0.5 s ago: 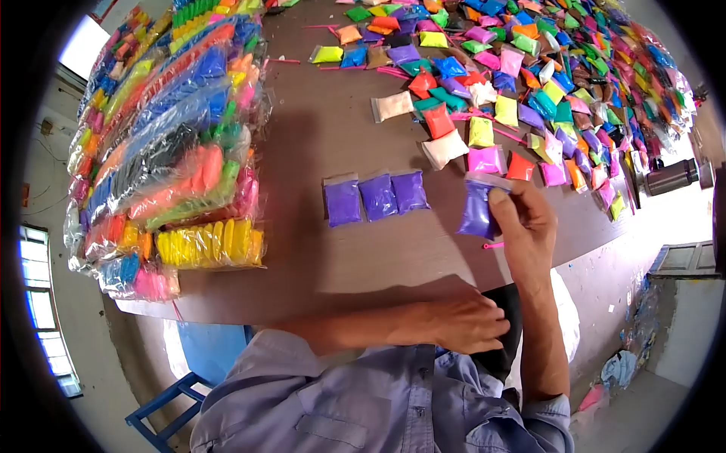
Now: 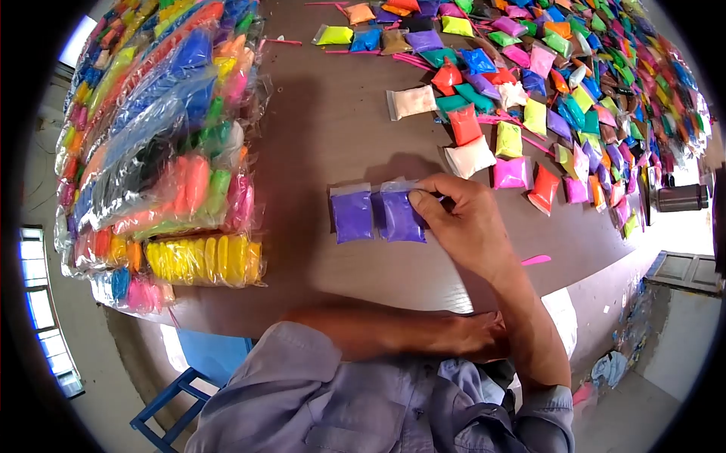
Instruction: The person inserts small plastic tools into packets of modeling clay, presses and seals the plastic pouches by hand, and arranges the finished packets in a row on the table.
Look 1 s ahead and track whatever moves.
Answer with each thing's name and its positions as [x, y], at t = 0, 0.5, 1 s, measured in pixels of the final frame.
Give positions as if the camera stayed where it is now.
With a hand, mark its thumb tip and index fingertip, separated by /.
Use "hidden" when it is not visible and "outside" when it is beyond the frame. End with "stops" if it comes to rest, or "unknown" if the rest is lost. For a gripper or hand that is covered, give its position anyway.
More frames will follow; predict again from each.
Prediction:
right hand: [418, 198]/[417, 197] [404, 194]/[412, 184] [403, 190]/[414, 180]

